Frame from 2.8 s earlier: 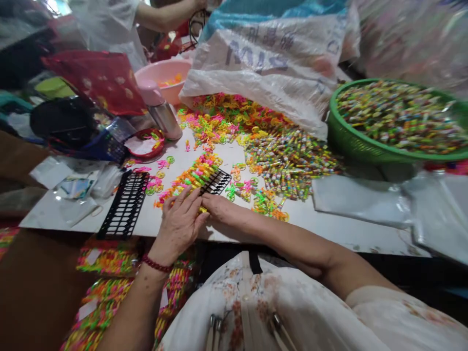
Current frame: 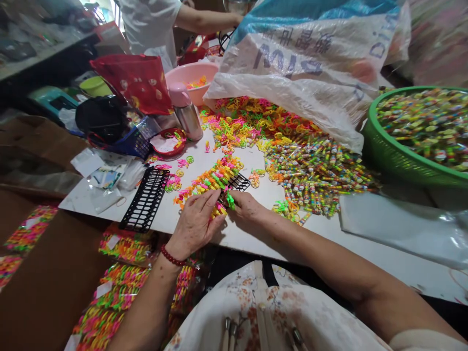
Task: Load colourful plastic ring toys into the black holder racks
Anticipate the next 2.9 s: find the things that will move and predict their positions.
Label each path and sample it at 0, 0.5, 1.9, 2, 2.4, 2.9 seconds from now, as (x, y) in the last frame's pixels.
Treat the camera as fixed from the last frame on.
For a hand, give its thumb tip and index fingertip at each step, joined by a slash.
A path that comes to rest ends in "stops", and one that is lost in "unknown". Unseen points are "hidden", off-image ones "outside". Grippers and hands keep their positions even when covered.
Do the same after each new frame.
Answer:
orange plastic ring toy: hidden hidden (301, 229) (301, 229) (293, 221) (235, 205)
left hand: (222, 215)/(223, 190) (212, 212)/(211, 187) (231, 216)/(232, 203) (231, 216)/(231, 204) (232, 225)/(233, 212) (225, 218)/(231, 195)
right hand: (227, 204)/(226, 207) (229, 204)/(228, 211) (315, 215)/(306, 213) (313, 219)/(304, 217) (294, 221)/(287, 220) (230, 210)/(228, 213)

